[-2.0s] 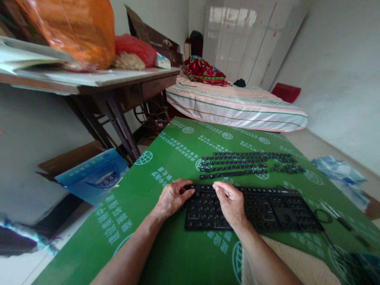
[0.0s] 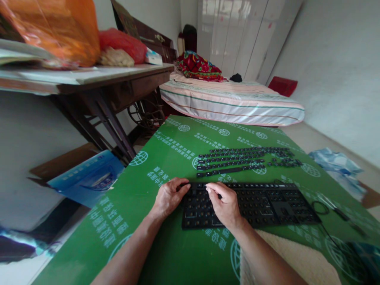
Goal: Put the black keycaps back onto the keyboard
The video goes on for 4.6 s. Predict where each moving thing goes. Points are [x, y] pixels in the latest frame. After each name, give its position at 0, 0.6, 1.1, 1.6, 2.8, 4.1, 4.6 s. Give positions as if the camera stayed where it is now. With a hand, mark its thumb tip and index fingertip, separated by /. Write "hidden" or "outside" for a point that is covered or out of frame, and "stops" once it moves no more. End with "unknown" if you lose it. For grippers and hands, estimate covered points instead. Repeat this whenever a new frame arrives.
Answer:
right hand: [211, 189]/[204, 188] [202, 201]/[194, 202] [203, 206]/[197, 199] [202, 202]/[200, 195] [208, 204]/[209, 198] [210, 203]/[213, 196] [217, 198]/[220, 195]

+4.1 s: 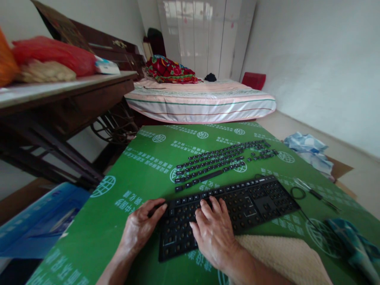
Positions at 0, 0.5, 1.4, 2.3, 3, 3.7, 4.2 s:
right hand: [191, 224]/[195, 213] [198, 215]/[203, 210] [207, 206]/[211, 207] [217, 197]/[221, 202] [223, 191]/[227, 196] [227, 188]/[231, 193] [226, 188]/[231, 194]

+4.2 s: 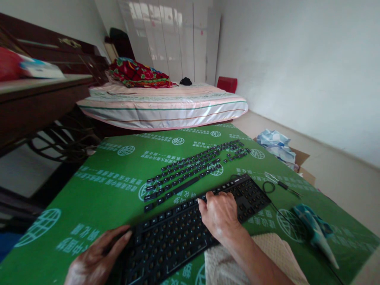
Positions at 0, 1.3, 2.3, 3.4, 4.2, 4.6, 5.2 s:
left hand: [127, 235]/[131, 232] [130, 238]/[132, 232] [131, 242]/[134, 235] [138, 242]/[135, 234] stops
right hand: [202, 200]/[208, 204] [191, 215]/[194, 221] [173, 248]/[176, 255] outside/[147, 270] outside/[151, 268] outside/[153, 265] [157, 277]/[160, 257]

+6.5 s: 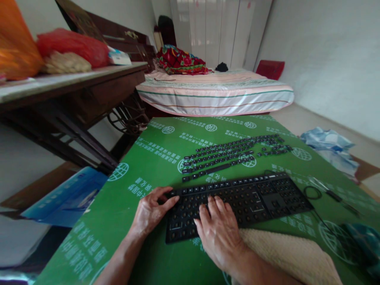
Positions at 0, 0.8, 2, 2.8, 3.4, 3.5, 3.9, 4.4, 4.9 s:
right hand: [197, 218]/[201, 207] [199, 216]/[204, 204] [204, 209]/[206, 207] [207, 205]/[209, 208] [206, 206]/[209, 207] stops

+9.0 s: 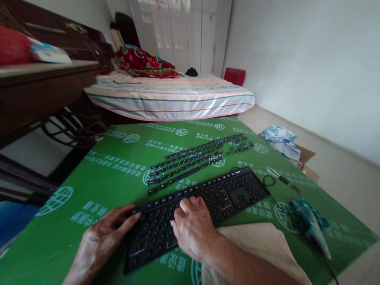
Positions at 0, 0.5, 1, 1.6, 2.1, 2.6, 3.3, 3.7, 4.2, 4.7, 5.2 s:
left hand: [138, 215]/[135, 210] [140, 217]/[138, 211] [139, 221]/[138, 213] [135, 231]/[137, 215] [137, 235]/[138, 215] [146, 230]/[139, 212] [146, 231]/[140, 213] [145, 231]/[140, 213] [146, 230]/[140, 212] stops
right hand: [172, 223]/[178, 220] [174, 225]/[179, 225] [176, 225]/[180, 227] [177, 226]/[181, 228] [177, 227]/[181, 229] [177, 228]/[180, 229] [159, 252]/[163, 233] [159, 253]/[165, 231] [163, 251]/[168, 230] [165, 252]/[169, 228] [164, 252]/[169, 227]

